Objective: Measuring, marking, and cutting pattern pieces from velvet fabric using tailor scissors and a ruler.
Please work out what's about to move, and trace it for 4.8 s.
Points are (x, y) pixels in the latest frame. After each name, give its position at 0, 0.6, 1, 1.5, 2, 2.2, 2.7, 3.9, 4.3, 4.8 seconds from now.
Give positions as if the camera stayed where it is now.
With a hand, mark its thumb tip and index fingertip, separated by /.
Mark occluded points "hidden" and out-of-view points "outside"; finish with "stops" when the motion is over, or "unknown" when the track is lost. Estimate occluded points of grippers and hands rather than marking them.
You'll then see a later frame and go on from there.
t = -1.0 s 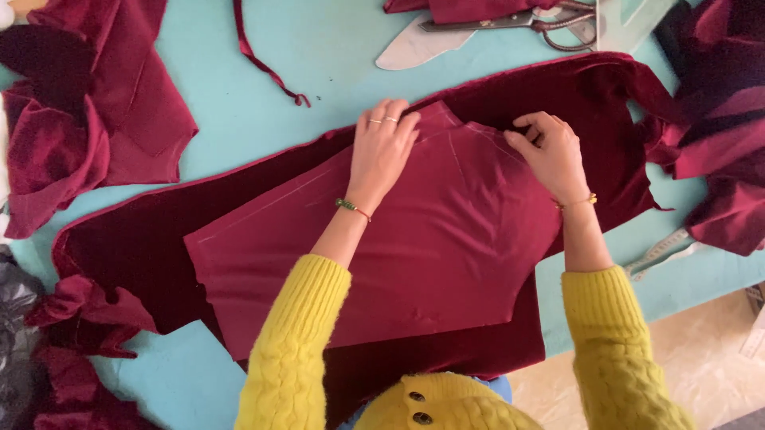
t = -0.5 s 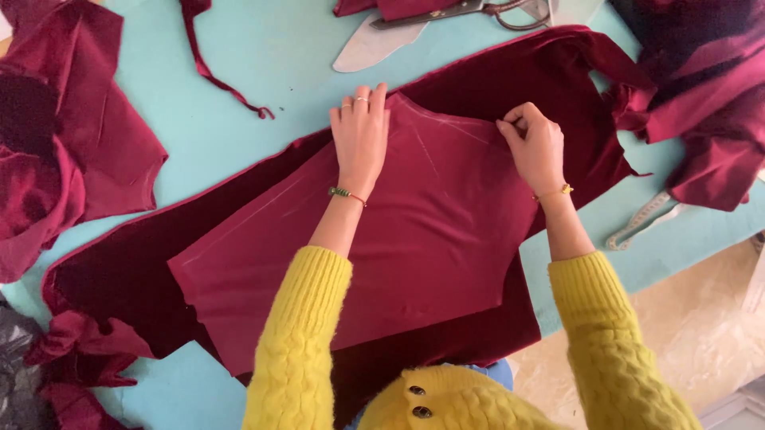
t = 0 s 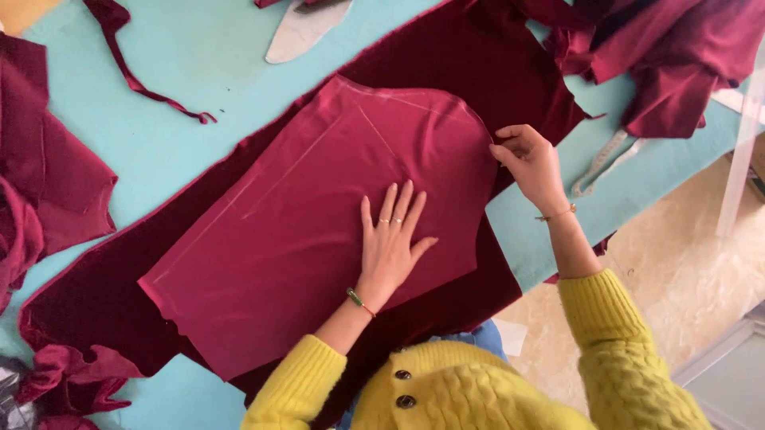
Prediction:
left hand: (438, 239)/(425, 193) (470, 284)/(468, 245) (368, 329)/(370, 316) (242, 381)/(244, 371) (226, 378)/(233, 379) (229, 388)/(230, 389) (238, 387)/(237, 394) (273, 378)/(266, 366) (325, 334)/(315, 325) (311, 330)/(287, 317)
right hand: (492, 149)/(497, 135) (497, 166)/(497, 156) (442, 209)/(449, 195) (382, 314)/(361, 318) (375, 315)/(367, 315) (376, 316)/(370, 317) (374, 321)/(368, 323) (404, 327)/(396, 322) (461, 280)/(464, 279) (461, 287)/(472, 279)

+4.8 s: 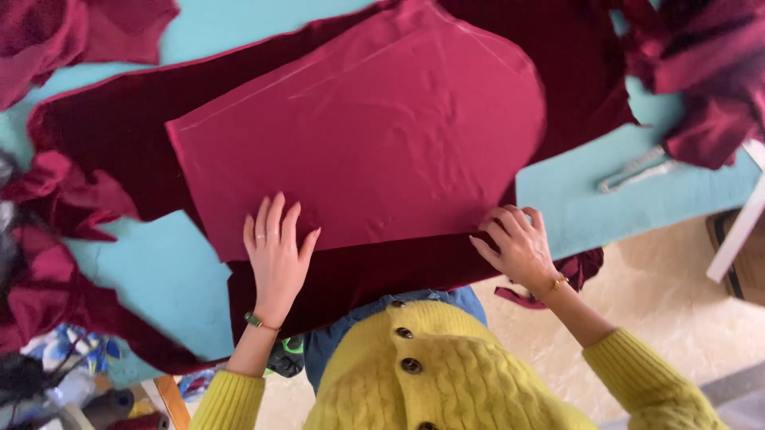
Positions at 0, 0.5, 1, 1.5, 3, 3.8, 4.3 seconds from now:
left hand: (318, 229)/(300, 206) (268, 193)/(222, 170) (241, 144)/(200, 114) (236, 137)/(196, 109) (172, 277)/(129, 266) (243, 289)/(206, 267) (444, 242)/(427, 205)
right hand: (472, 235)/(486, 230) (414, 190)/(412, 152) (366, 74)/(359, 31) outside (419, 169)/(428, 137) (485, 216)/(507, 189) (569, 195)/(589, 169)

